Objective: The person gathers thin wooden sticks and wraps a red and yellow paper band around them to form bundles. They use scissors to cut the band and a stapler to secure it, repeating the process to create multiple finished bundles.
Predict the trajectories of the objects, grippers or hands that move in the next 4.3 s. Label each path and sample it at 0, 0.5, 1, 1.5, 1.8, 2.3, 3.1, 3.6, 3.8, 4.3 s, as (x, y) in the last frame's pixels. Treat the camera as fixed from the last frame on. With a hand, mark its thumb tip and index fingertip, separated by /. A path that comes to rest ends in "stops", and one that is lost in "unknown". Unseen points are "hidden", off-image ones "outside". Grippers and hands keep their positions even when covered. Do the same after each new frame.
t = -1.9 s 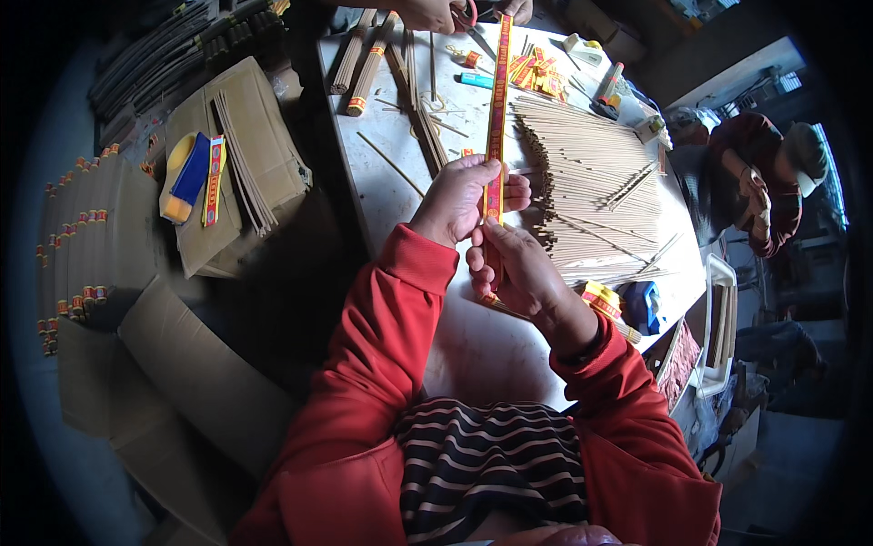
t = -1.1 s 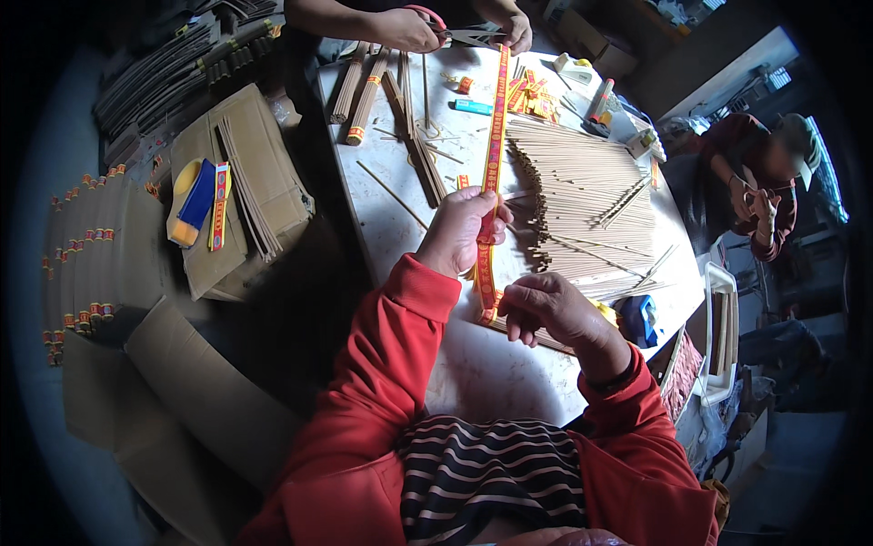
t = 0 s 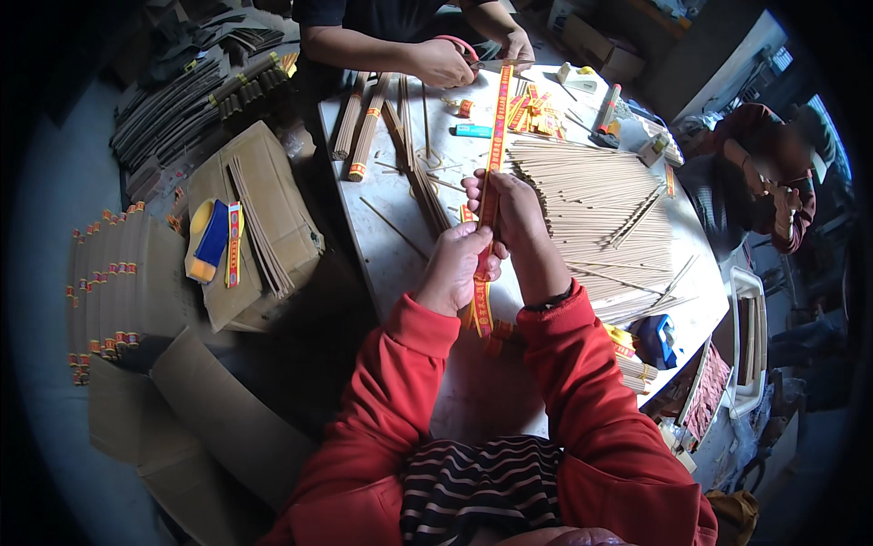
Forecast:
red and yellow paper label strip: (491, 195) (491, 194) (488, 197) (504, 202) (498, 203) (507, 205) (496, 204) stops
right hand: (496, 172)/(479, 175) (496, 172)/(479, 176) (494, 148)/(479, 152) (505, 90)/(499, 94) (503, 90)/(497, 93) (509, 87)/(502, 89) (500, 125)/(492, 129) stops

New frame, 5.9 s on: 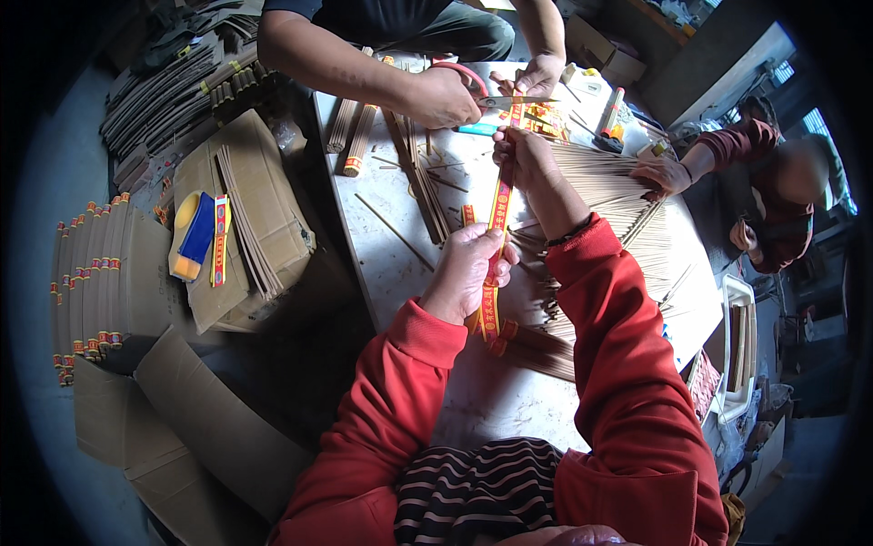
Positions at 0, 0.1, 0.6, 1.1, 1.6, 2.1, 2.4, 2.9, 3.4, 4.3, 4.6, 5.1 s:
right hand: (507, 129)/(500, 130) (506, 129)/(500, 130) (507, 130)/(503, 131) (505, 127)/(498, 132) (506, 125)/(501, 127) (511, 125)/(503, 128) (508, 154)/(499, 158) (509, 163)/(499, 168) unknown

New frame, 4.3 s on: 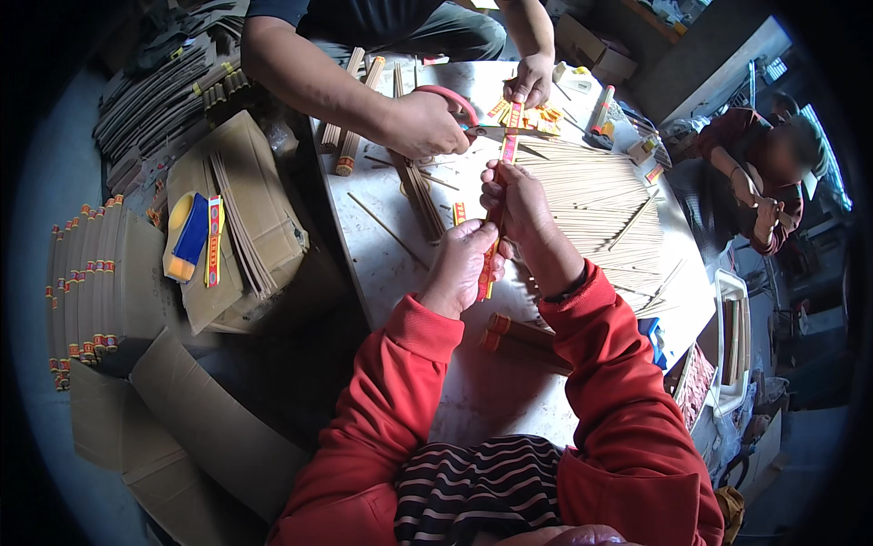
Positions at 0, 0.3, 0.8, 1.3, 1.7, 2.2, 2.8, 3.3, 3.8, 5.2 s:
red and yellow paper label strip: (498, 199) (498, 199) (495, 212) (495, 212) (492, 217) (497, 194) stops
right hand: (503, 163)/(492, 166) (503, 162)/(493, 164) (498, 159)/(489, 164) (499, 157)/(489, 162) (494, 155)/(483, 160) (500, 178)/(487, 184) stops

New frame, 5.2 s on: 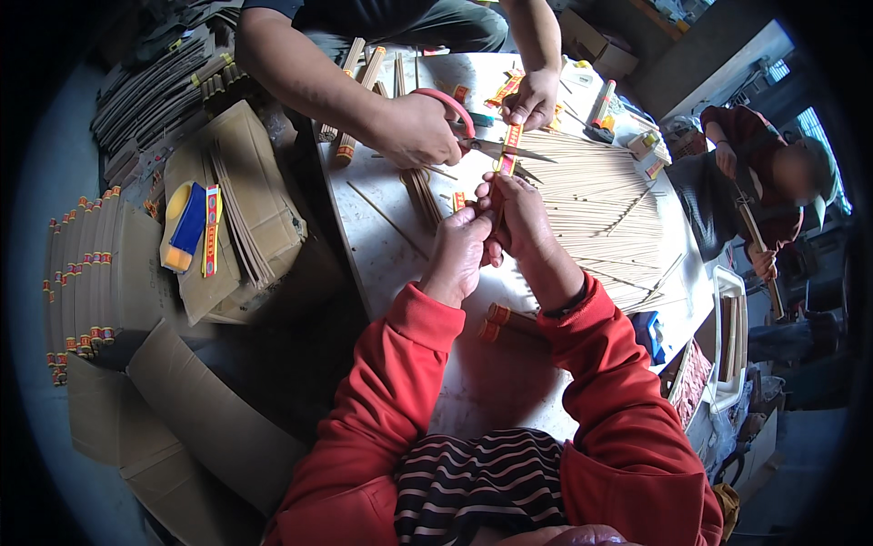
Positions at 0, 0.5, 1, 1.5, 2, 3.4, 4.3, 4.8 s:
red and yellow paper label strip: (502, 184) (501, 184) (505, 197) (580, 251) (598, 326) (601, 327) (596, 316) (596, 316)
left hand: (493, 212)/(497, 208) (494, 212)/(497, 207) (494, 218)/(498, 226) (482, 226)/(484, 232) (471, 233)/(471, 235) (391, 228)/(393, 227) (349, 276)/(352, 275) (354, 329)/(356, 325)
right hand: (502, 173)/(488, 177) (504, 170)/(489, 176) (508, 171)/(493, 178) (583, 258)/(575, 274) (605, 328)/(606, 328) (600, 347)/(606, 323) (582, 362)/(591, 323) (579, 361)/(586, 320)

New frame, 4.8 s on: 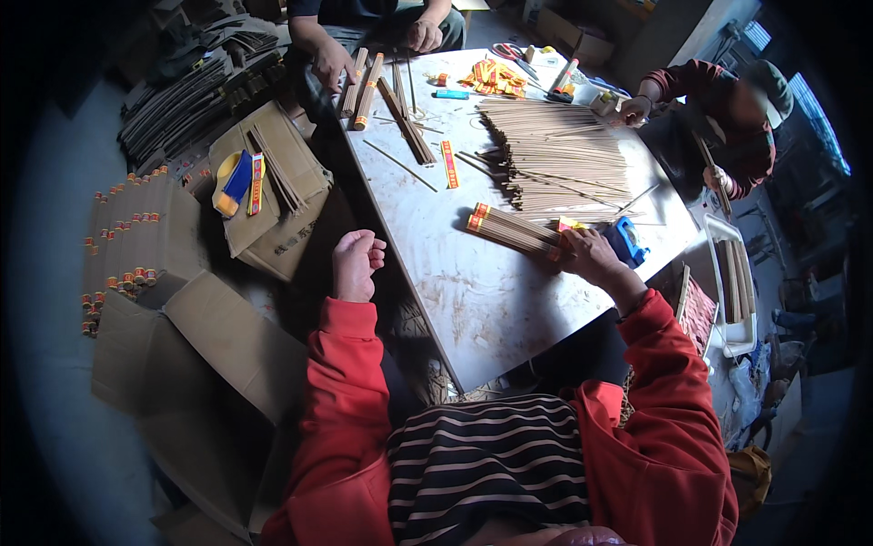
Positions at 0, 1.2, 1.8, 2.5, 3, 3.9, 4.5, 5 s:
banded bundle of wooden sticks: (532, 243) (529, 252) (532, 276) (662, 275) (658, 248) (650, 245) (651, 246) (648, 239)
banded bundle of wooden sticks: (537, 231) (537, 231) (537, 231) (537, 231) (537, 231) (542, 247) (548, 261) (563, 211)
left hand: (370, 234)/(371, 233) (421, 324)/(423, 324) (422, 321)/(424, 320) (420, 325)/(421, 322) (462, 304)/(460, 297) (548, 250)/(556, 239) (559, 275)/(565, 260) (597, 256)/(589, 228)
right hand: (564, 269)/(563, 232) (562, 280)/(570, 263) (564, 313)/(563, 302) (647, 270)/(644, 275) (642, 257)/(651, 257) (640, 256)/(651, 252) (641, 261)/(651, 259) (633, 259)/(645, 257)

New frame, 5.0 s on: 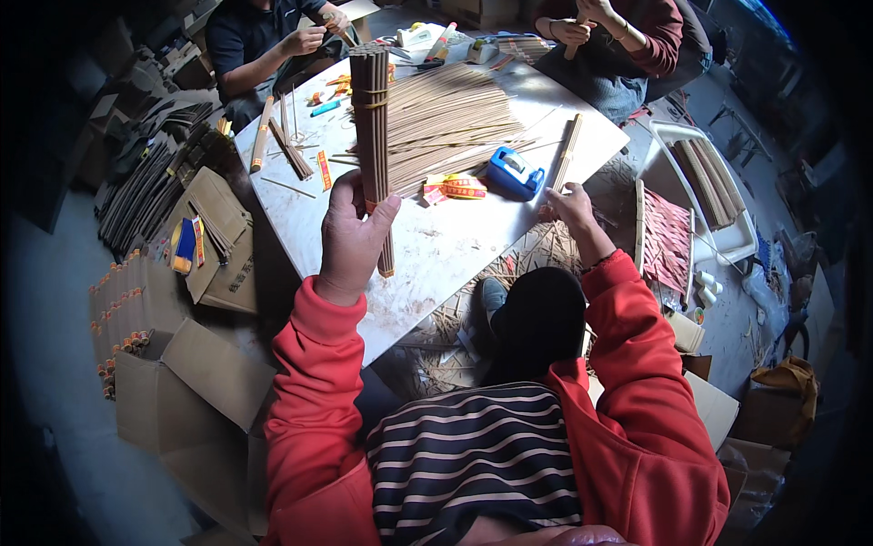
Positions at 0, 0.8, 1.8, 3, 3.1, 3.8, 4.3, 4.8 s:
banded bundle of wooden sticks: (375, 171) (347, 212) (346, 319) (431, 254) (428, 255) (371, 278) (329, 259) (326, 321)
left hand: (398, 198)/(380, 175) (355, 203)/(348, 195) (261, 229)/(255, 232) (334, 256)/(324, 246) (336, 273)/(329, 263) (341, 209)/(342, 198) (327, 217)/(308, 232) (289, 300)/(288, 299)
right hand: (552, 190)/(572, 184) (507, 215)/(514, 191) (350, 340)/(359, 327) (405, 255)/(415, 256) (405, 255)/(415, 254) (369, 300)/(375, 289) (323, 286)/(317, 251) (324, 346)/(325, 325)

